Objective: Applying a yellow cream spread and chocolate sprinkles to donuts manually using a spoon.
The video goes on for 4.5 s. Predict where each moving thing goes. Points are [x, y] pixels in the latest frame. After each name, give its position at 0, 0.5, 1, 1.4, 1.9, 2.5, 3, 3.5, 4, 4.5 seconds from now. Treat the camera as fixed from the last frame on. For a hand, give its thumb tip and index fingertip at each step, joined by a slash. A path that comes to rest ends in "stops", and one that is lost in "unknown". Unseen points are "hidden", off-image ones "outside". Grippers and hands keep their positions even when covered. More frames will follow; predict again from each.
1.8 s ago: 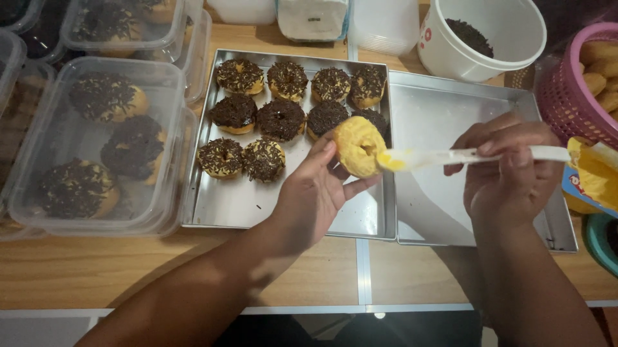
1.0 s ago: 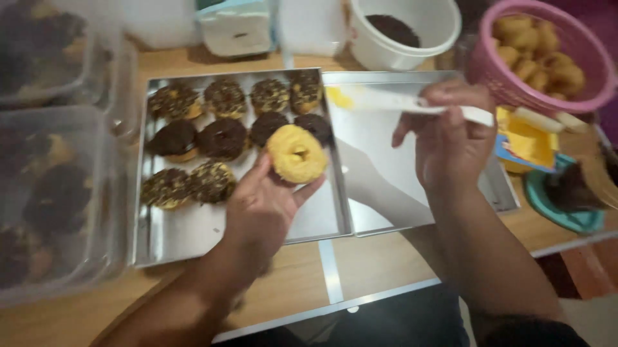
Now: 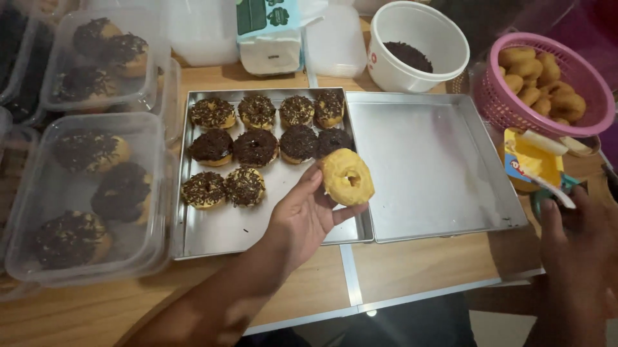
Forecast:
yellow cream-topped donut: [348, 177] [385, 228] [408, 226] [455, 18] hidden hidden hidden [411, 48] [446, 17] [398, 46]
left hand: [320, 176]/[337, 157] [362, 209]/[386, 201] [363, 205]/[397, 218] [371, 214]/[413, 239] [370, 209]/[412, 240] [369, 206]/[409, 233] [367, 207]/[407, 232] [365, 207]/[406, 229] stops
right hand: [554, 203]/[570, 188] [397, 273]/[415, 190] [410, 268]/[420, 195] [437, 37]/[464, 9] [392, 65]/[388, 64] [399, 65]/[387, 61] [410, 69]/[420, 75] [405, 56]/[412, 48] outside/[424, 17] [390, 52]/[409, 40]

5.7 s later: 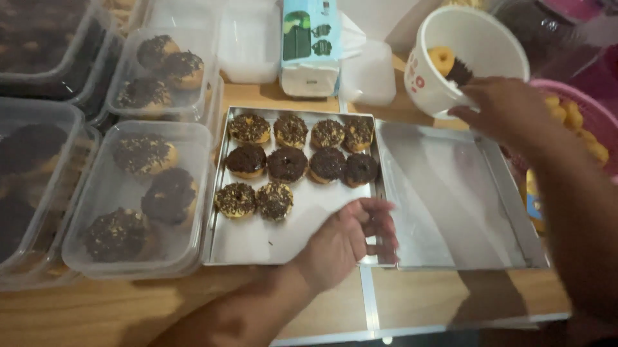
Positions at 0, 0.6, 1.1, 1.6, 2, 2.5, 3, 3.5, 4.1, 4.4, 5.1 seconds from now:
yellow cream-topped donut: [441, 61] [413, 274] [406, 276] [411, 238] [403, 232] [401, 246] [452, 258] [439, 259] [424, 256] [403, 256] [411, 244]
white tub of chocolate sprinkles: [465, 64] [465, 265] [458, 272] [444, 261] [446, 265] [445, 262] [441, 260] [442, 257] [439, 246] [436, 234] [431, 232]
left hand: [349, 207]/[390, 207] [367, 242]/[400, 188] [386, 237]/[398, 191] [386, 239]/[395, 187] [386, 241]/[397, 191] [385, 237]/[397, 187] [379, 227]/[391, 185] [377, 226]/[389, 187] [385, 235]/[386, 181] [373, 242]/[369, 171] [372, 231]/[365, 170]
right hand: [453, 112]/[470, 105] [488, 337]/[500, 337] [440, 344]/[428, 280] [419, 272]/[424, 246] [415, 258]/[416, 240] [419, 268]/[408, 250] [471, 272]/[427, 228] [452, 281]/[427, 229] [429, 289]/[433, 246] [395, 284]/[415, 244] [411, 268]/[417, 235]

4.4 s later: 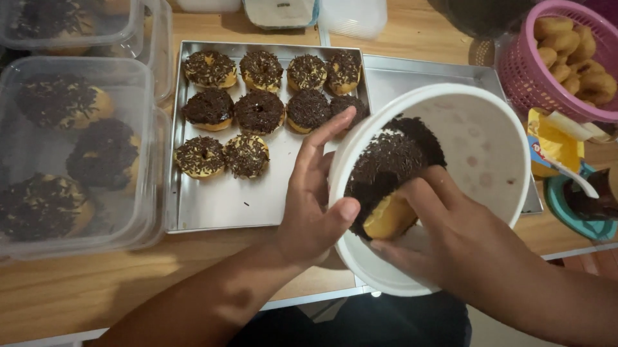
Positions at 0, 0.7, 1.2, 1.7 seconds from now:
yellow cream-topped donut: [389, 215] [398, 202] [393, 184] [410, 205]
left hand: [352, 205]/[348, 116] [351, 191]/[343, 116] [351, 190]/[344, 117] [349, 183]/[345, 115]
right hand: [380, 245]/[403, 202] [397, 228]/[405, 191] [400, 217]/[372, 187] [427, 251]/[403, 172]

